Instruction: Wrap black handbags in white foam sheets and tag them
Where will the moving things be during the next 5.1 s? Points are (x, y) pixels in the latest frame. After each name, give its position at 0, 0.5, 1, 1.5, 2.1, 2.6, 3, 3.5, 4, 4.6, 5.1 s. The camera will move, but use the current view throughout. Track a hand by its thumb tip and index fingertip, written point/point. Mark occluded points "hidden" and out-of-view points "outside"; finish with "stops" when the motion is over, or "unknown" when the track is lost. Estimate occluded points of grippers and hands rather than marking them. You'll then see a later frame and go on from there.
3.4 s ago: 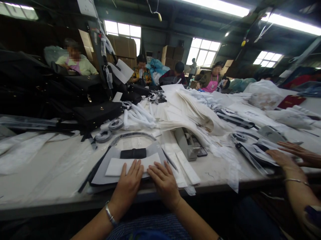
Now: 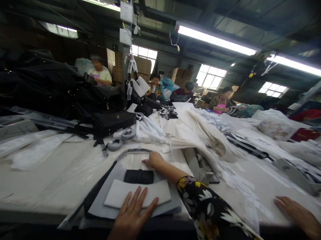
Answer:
black handbag with thin white wrap: (136, 187) (136, 187) (136, 182) (136, 179) (136, 180) (136, 180) (134, 182) (136, 183) (135, 182) (138, 182) (139, 179)
folded white foam pad: (138, 195) (137, 194) (138, 189) (139, 184) (139, 186) (140, 186) (139, 188) (141, 188) (139, 188) (142, 187) (142, 183)
thin white wrapping strip: (149, 160) (157, 158) (162, 186) (158, 200) (157, 182) (158, 181) (157, 183) (156, 178) (160, 181) (159, 189) (160, 185)
left hand: (141, 209)/(158, 199) (138, 210)/(157, 199) (142, 203)/(158, 193) (145, 201)/(155, 187) (140, 200)/(155, 185) (151, 199)/(157, 186) (150, 198)/(157, 187) (151, 201)/(158, 189) (153, 200)/(158, 188) (153, 199)/(158, 187) (153, 198)/(158, 187)
right hand: (143, 159)/(149, 157) (152, 151)/(154, 150) (164, 197)/(155, 190) (164, 217)/(154, 205) (159, 197)/(154, 189) (164, 202)/(159, 193) (145, 177)/(146, 164) (151, 173)/(155, 173) (162, 188)/(159, 181) (165, 235)/(157, 234) unknown

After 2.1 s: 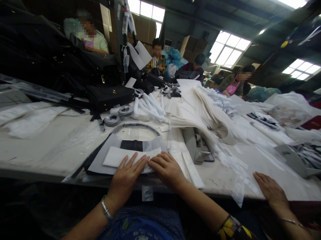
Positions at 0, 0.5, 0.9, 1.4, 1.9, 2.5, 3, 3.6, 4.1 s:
left hand: (134, 171)/(148, 159) (144, 170)/(151, 160) (143, 169)/(151, 161) (144, 172)/(152, 163) (146, 172)/(152, 162) (146, 171)/(152, 161) (146, 170)/(152, 161) (143, 171)/(152, 162) (144, 172)/(153, 163)
right hand: (151, 170)/(147, 163) (156, 174)/(151, 166) (140, 152)/(141, 140) (147, 149)/(151, 149) (154, 162)/(153, 156) (155, 199)/(148, 198) unknown

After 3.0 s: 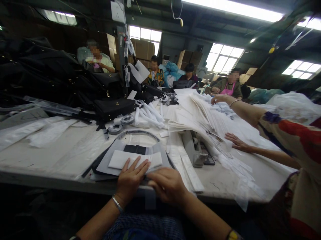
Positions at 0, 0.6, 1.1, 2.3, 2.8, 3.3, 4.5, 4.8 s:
thin white wrapping strip: (152, 164) (155, 162) hidden (147, 186) (151, 162) (154, 162) stops
left hand: (145, 173)/(150, 164) (142, 173)/(151, 165) (143, 175)/(151, 166) (144, 174)/(151, 165) (144, 174)/(148, 168) (140, 174)/(151, 168) (143, 179)/(153, 169) (143, 179)/(153, 169)

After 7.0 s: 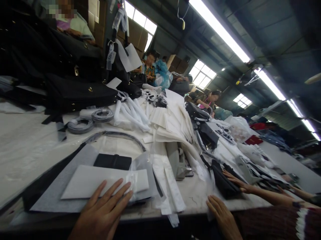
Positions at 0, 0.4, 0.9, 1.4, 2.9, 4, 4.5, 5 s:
black handbag with thin white wrap: (105, 175) (106, 175) (106, 176) (107, 176) (108, 174) (108, 178) (111, 177) (104, 167)
folded white foam pad: (106, 183) (107, 182) (106, 182) (109, 181) (110, 181) (110, 183) (114, 182) (102, 159)
thin white wrapping strip: (134, 179) (134, 180) (134, 180) (134, 180) (134, 175) (137, 182) (133, 193) (127, 160)
left hand: (125, 208)/(135, 193) (123, 206)/(136, 193) (121, 205)/(136, 192) (121, 205)/(135, 193) (125, 210)/(135, 192) (76, 209)/(101, 187) (75, 215)/(96, 191) (70, 197)/(78, 182)
right hand: (208, 214)/(201, 212) (203, 183)/(200, 189) unknown

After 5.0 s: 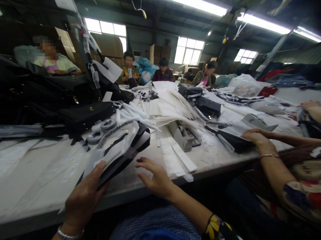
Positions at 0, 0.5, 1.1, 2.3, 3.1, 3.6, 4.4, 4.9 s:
black handbag with thin white wrap: (118, 153) (118, 149) (118, 145) (137, 165) (142, 162) stops
folded white foam pad: (114, 149) (115, 145) (115, 141) (143, 168) (151, 162) stops
thin white wrapping strip: (128, 141) (128, 135) (128, 133) hidden (163, 157) stops
thin white wrapping strip: (168, 159) (164, 150) (133, 162) hidden (118, 163) (122, 176) (126, 171) (127, 164)
left hand: (105, 177)/(103, 164) (105, 173)/(103, 158) (109, 169)/(105, 156) (132, 186)/(144, 175) (131, 187)/(143, 173) (130, 190)/(133, 180) (126, 188)/(132, 177) (128, 191)/(133, 175)
right hand: (140, 173)/(135, 166) (159, 155)/(155, 155) (124, 174)/(126, 154) unknown

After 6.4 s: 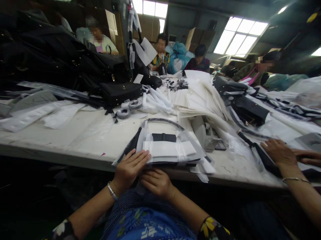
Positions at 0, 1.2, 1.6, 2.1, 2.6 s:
right hand: (144, 183)/(141, 183) (148, 147)/(148, 148) (148, 145)/(152, 139) (212, 127)/(212, 129) (209, 125)/(212, 127)

